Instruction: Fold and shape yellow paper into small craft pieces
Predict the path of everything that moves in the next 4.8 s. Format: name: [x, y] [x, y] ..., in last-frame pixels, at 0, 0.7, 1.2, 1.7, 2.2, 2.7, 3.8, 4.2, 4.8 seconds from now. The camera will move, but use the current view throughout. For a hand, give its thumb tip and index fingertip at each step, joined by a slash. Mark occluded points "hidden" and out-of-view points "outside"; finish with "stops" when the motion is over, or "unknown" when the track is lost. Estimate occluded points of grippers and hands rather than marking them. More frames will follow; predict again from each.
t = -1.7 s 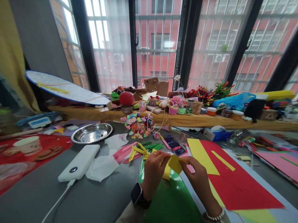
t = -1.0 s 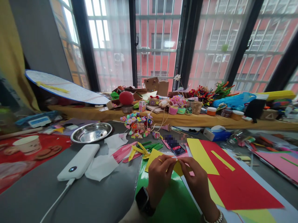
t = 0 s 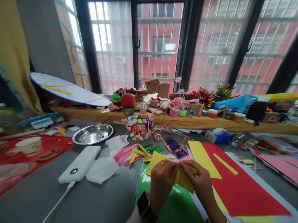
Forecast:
yellow paper piece: [181, 177] [181, 180] [181, 179] [183, 179] [180, 181] [180, 185] [178, 183] stops
right hand: [183, 164]/[181, 166] [182, 164]/[181, 165] [182, 164]/[180, 166] [182, 165]/[180, 167] [181, 165]/[179, 166] [180, 163]/[179, 169] [178, 164]/[177, 166] stops

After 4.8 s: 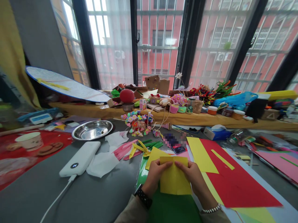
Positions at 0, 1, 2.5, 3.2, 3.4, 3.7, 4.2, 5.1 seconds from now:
yellow paper piece: [175, 176] [175, 174] [175, 172] [174, 173] [187, 171] [183, 171] [181, 169] [174, 160]
left hand: [173, 162]/[173, 160] [173, 162]/[172, 162] [173, 162]/[172, 162] [174, 163]/[173, 163] [166, 157]/[165, 158] [162, 154]/[162, 156] [156, 157]/[155, 145] [171, 161]/[170, 165]

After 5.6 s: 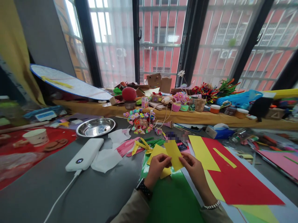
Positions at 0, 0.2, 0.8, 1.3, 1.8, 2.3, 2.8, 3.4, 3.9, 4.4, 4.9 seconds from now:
yellow paper piece: [174, 155] [172, 157] [168, 154] [166, 155] [179, 171] [179, 172] [180, 175] [172, 162] [173, 163] [174, 163] [178, 173]
left hand: [171, 157]/[171, 160] [171, 157]/[171, 160] [168, 153]/[171, 163] [168, 153]/[170, 160] [178, 166]/[179, 173] [179, 166]/[179, 172] [179, 168]/[179, 174] [172, 157]/[172, 160] [172, 158]/[172, 162] [172, 158]/[171, 162] [176, 164]/[175, 167]
right hand: [180, 157]/[179, 154] [179, 158]/[178, 155] [178, 163]/[173, 153] [174, 166]/[169, 160] [179, 159]/[177, 160] [179, 159]/[176, 161] [180, 158]/[177, 160] [176, 163]/[174, 163] [174, 164]/[175, 166] [174, 165]/[177, 168] [178, 161]/[177, 163]

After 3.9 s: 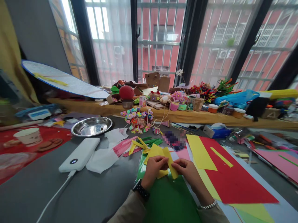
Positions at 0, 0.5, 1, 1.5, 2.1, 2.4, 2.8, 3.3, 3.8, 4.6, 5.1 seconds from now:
yellow paper piece: [170, 163] [172, 163] [175, 173] [176, 176] [179, 178] [176, 173] [177, 171] [175, 166] [169, 159] [168, 156] [171, 160]
left hand: [169, 158]/[170, 161] [170, 158]/[169, 161] [174, 163]/[172, 166] [172, 161]/[170, 162] [176, 167]/[175, 170] [174, 164]/[173, 169] [175, 164]/[173, 170] [173, 162]/[172, 166] [170, 158]/[169, 161] [168, 156]/[168, 159] [172, 160]/[170, 162]
right hand: [172, 164]/[173, 166] [172, 164]/[174, 168] [175, 161]/[175, 163] [174, 162]/[174, 164] [177, 158]/[176, 161] [176, 159]/[174, 160] [176, 160]/[174, 162] [175, 161]/[174, 163] [173, 162]/[173, 165] [171, 163]/[173, 168] [173, 165]/[175, 169]

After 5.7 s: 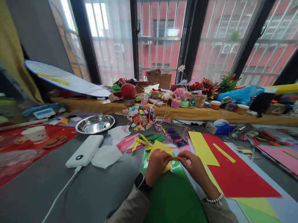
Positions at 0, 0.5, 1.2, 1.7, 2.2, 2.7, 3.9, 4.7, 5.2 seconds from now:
yellow paper piece: [174, 159] [174, 159] [174, 159] [173, 159] [175, 160] [172, 154] [173, 156] [174, 150] [173, 156]
left hand: [173, 159]/[173, 158] [172, 158]/[174, 159] [171, 158]/[173, 160] [173, 159]/[174, 160] [172, 159]/[175, 161] [163, 151]/[166, 151] [170, 156]/[173, 158] [164, 150]/[167, 149] [169, 156]/[172, 158]
right hand: [179, 157]/[177, 159] [178, 158]/[177, 160] [179, 159]/[176, 160] [177, 159]/[175, 161] [177, 158]/[176, 160] [182, 154]/[180, 156] [176, 156]/[175, 159] [184, 153]/[183, 154] [177, 157]/[175, 157]

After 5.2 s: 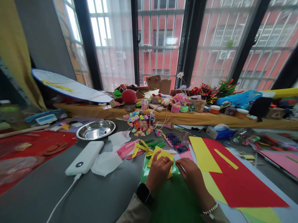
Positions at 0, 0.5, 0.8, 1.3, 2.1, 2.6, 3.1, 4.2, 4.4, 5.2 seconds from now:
yellow paper piece: [175, 162] [172, 156] [171, 156] [174, 161] [176, 159] [175, 157] [175, 162] [173, 158] [173, 156] [175, 159]
left hand: [170, 163]/[174, 164] [165, 158]/[168, 159] [163, 157]/[167, 155] [170, 162]/[172, 164] [168, 160]/[171, 162] [163, 158]/[167, 158] [171, 162]/[175, 161] [160, 158]/[163, 159] [162, 156]/[165, 154] [166, 159]/[169, 161]
right hand: [178, 163]/[176, 164] [183, 161]/[180, 160] [182, 161]/[179, 160] [178, 164]/[174, 162] [185, 161]/[181, 160] [187, 160]/[184, 159] [180, 164]/[176, 163] [187, 161]/[183, 161] stops

